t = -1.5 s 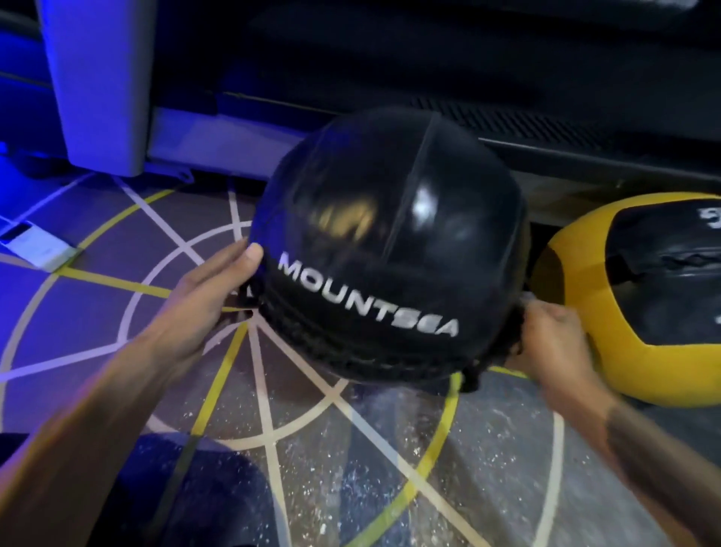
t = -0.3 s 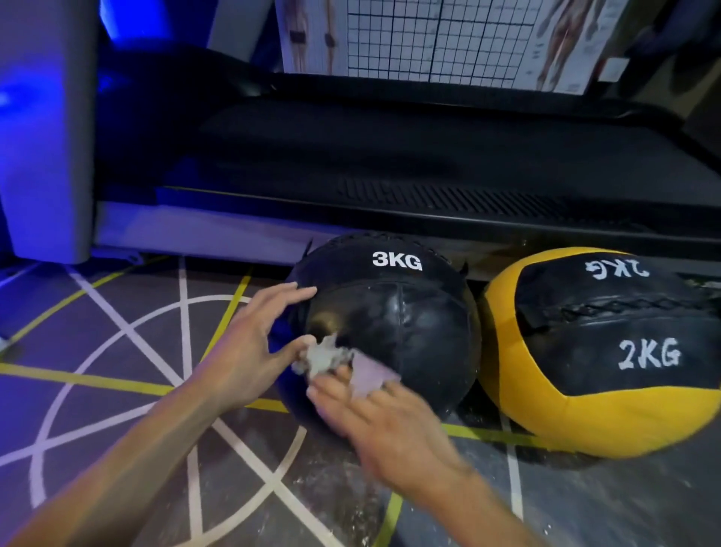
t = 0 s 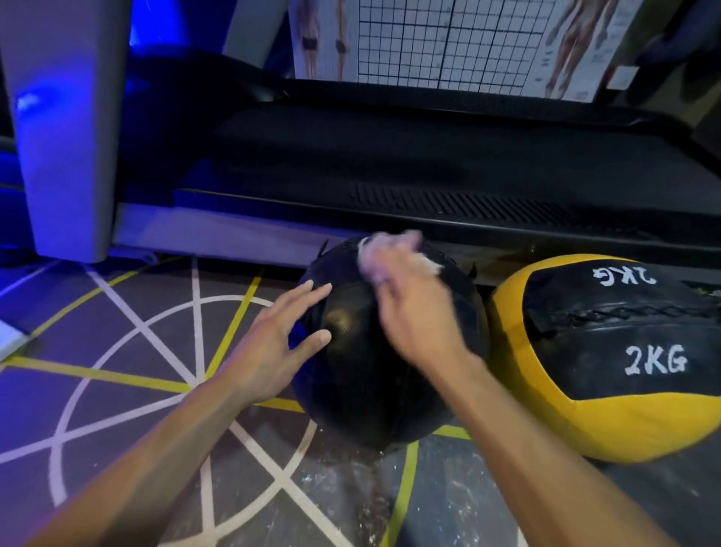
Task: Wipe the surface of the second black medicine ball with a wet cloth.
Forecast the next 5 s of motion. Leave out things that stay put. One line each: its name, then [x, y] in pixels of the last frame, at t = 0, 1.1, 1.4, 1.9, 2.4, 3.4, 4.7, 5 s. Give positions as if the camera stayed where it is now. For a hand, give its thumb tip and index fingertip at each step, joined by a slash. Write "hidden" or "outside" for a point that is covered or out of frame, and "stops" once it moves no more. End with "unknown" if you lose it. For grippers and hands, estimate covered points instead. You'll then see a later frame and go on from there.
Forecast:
black 3KG medicine ball: [389, 338] [367, 332] [369, 332] [368, 329] stops
pinkish cleaning cloth: [391, 254] [471, 281] [457, 393] [462, 396] [449, 355] [361, 403] [365, 474] [356, 454]
left hand: [328, 331]/[331, 282] [314, 316]/[320, 274] [311, 318]/[319, 280] [318, 315]/[318, 282] [311, 319]/[314, 283] stops
right hand: [382, 283]/[367, 268] [468, 297]/[461, 271] [428, 413]/[451, 376] [438, 411]/[453, 384] [418, 380]/[433, 343] [369, 453]/[357, 408] [374, 485]/[359, 454] [377, 446]/[367, 434]

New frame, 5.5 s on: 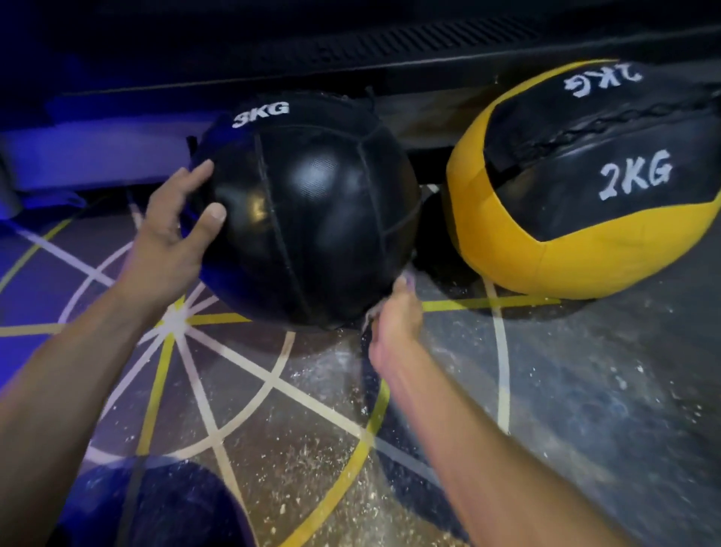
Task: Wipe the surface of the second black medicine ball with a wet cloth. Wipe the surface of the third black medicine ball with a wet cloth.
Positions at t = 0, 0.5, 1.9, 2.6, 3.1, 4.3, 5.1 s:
black 3KG medicine ball: [304, 210] [330, 212] stops
pinkish cleaning cloth: [394, 293] [341, 331] [260, 383] [285, 357] outside hidden hidden
left hand: [222, 209]/[212, 168] [213, 304]/[208, 279] [129, 355]/[201, 326] [186, 334]/[212, 304] outside unknown
right hand: [397, 282]/[387, 272] [360, 306]/[333, 316] [293, 372]/[244, 368] [295, 321]/[276, 316] outside unknown

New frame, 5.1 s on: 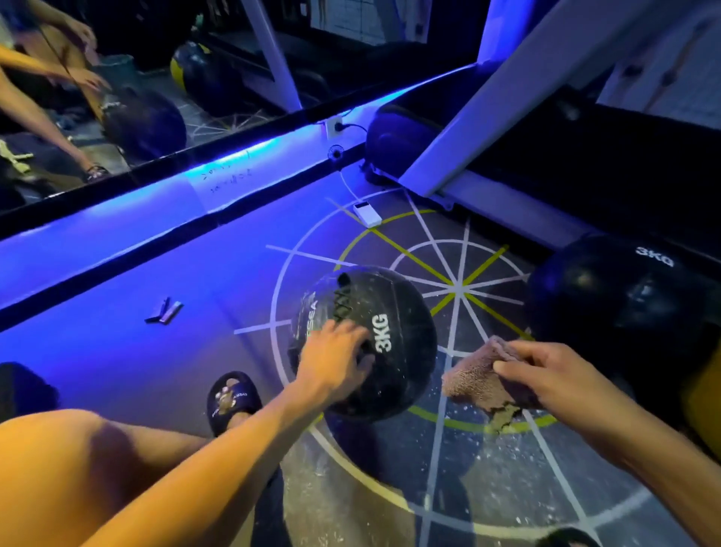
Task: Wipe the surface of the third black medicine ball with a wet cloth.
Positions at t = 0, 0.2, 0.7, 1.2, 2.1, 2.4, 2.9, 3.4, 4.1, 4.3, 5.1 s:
dusty black 3KG medicine ball: [363, 343] [374, 360] [381, 379] [419, 429] [425, 443] [434, 440] [426, 435] [430, 427] [431, 426] [432, 426] [449, 426]
pinkish cleaning cloth: [487, 381] [506, 395] [589, 419] [620, 444] [505, 413] [544, 421] [571, 518] [514, 435] [466, 453] [524, 471] [469, 448]
left hand: [372, 357]/[370, 337] [382, 320]/[371, 295] [421, 352]/[410, 346] [395, 346]/[385, 360] [355, 407]/[342, 423] [384, 424]/[369, 438] [401, 428]/[404, 385] [415, 409]/[409, 370] [408, 406]/[402, 368] [414, 407]/[407, 367] [438, 400]/[429, 364]
right hand: [497, 368]/[477, 364] [516, 382]/[500, 382] [600, 402]/[587, 406] [638, 426]/[625, 439] [501, 426]/[489, 404] [567, 425]/[555, 414] [598, 529]/[586, 513] [494, 447]/[487, 434] [455, 479]/[435, 476] [551, 460]/[539, 440] [470, 481]/[451, 462]

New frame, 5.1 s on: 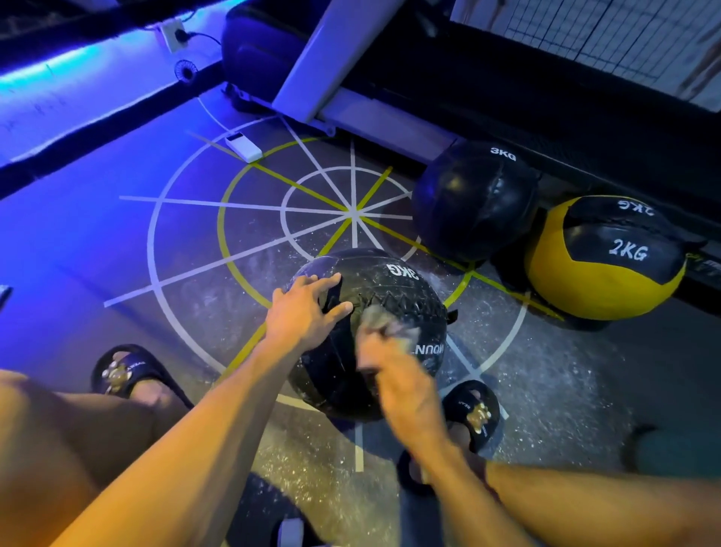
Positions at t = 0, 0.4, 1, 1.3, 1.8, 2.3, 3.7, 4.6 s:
dusty black 3KG medicine ball: [365, 335] [360, 336] [362, 336] [363, 337] [365, 344] [367, 351] [363, 358] [363, 360]
pinkish cleaning cloth: [383, 333] [343, 353] [365, 299] [353, 314] [415, 297] [331, 319] [408, 304] [364, 281]
left hand: [351, 302]/[337, 274] [331, 296]/[331, 278] [329, 287]/[337, 278] [321, 270]/[336, 282] [340, 306]/[343, 294] [338, 350]/[313, 290] [346, 367]/[315, 318] [340, 374]/[314, 323]
right hand: [388, 358]/[370, 349] [350, 385]/[333, 378] [372, 332]/[356, 334] [372, 336]/[353, 337] [451, 293]/[439, 281] [341, 353]/[322, 360] [400, 322]/[386, 307] [369, 308]/[352, 297]

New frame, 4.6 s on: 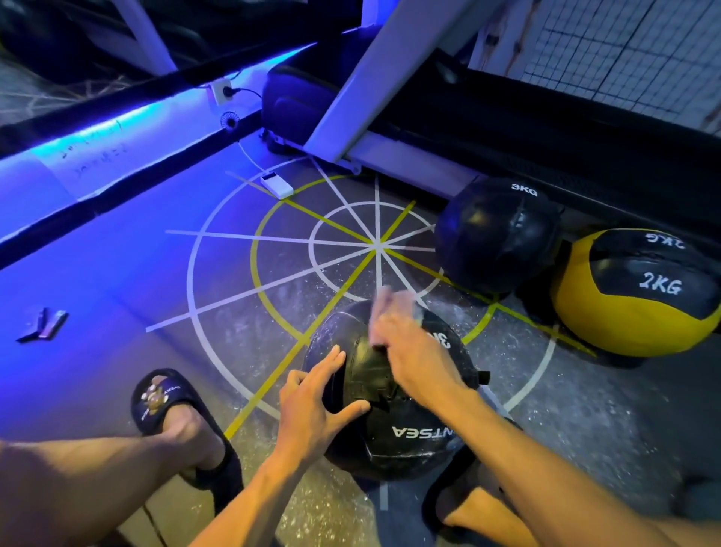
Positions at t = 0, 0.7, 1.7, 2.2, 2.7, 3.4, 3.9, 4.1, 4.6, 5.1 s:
dusty black 3KG medicine ball: [391, 389] [379, 395] [355, 391] [357, 395] [360, 399] [358, 401] [364, 401] [364, 399] [375, 399] [373, 398]
pinkish cleaning cloth: [392, 311] [502, 374] [408, 373] [418, 362] [396, 363] [394, 332] [399, 336] [430, 328] [412, 318] [377, 331]
left hand: [370, 402]/[344, 351] [370, 407]/[359, 356] [300, 403]/[307, 356] [309, 383]/[307, 345] [353, 391]/[322, 344] [358, 402]/[332, 352] [368, 402]/[343, 352] [355, 404]/[327, 353] [352, 413]/[352, 368] [350, 409]/[343, 368]
right hand: [397, 338]/[380, 327] [500, 366]/[501, 357] [400, 396]/[383, 368] [407, 385]/[393, 362] [389, 389]/[368, 366] [391, 342]/[371, 326] [383, 363]/[364, 342] [417, 338]/[402, 316] [422, 322]/[403, 316] [378, 353]/[350, 340]

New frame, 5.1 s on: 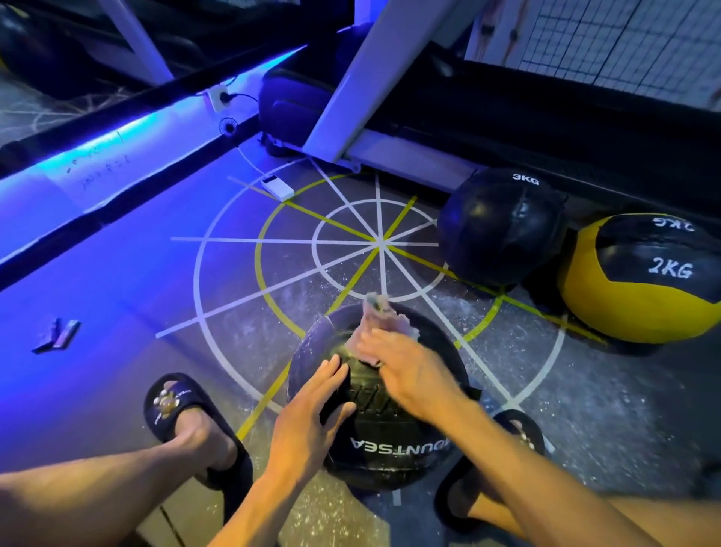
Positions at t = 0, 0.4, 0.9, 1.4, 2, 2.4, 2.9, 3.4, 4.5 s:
dusty black 3KG medicine ball: [379, 395] [380, 395] [385, 393] [393, 388] [397, 382] [401, 375] [394, 362] [392, 360] [371, 365]
pinkish cleaning cloth: [380, 327] [366, 334] [403, 344] [400, 332] [481, 312] [426, 362] [454, 389] [391, 333] [516, 379]
left hand: [356, 406]/[348, 366] [333, 397]/[339, 368] [336, 388]/[343, 368] [345, 374]/[346, 343] [355, 357]/[355, 331] [358, 335]/[365, 317] [359, 306]/[356, 295] [364, 330]/[367, 301] [316, 331]/[321, 314]
right hand: [382, 350]/[353, 338] [367, 349]/[341, 337] [417, 377]/[388, 359] [418, 349]/[396, 334] [469, 329]/[452, 312] [432, 391]/[409, 367] [445, 407]/[430, 404] [396, 344]/[379, 336] [508, 381]/[509, 368]

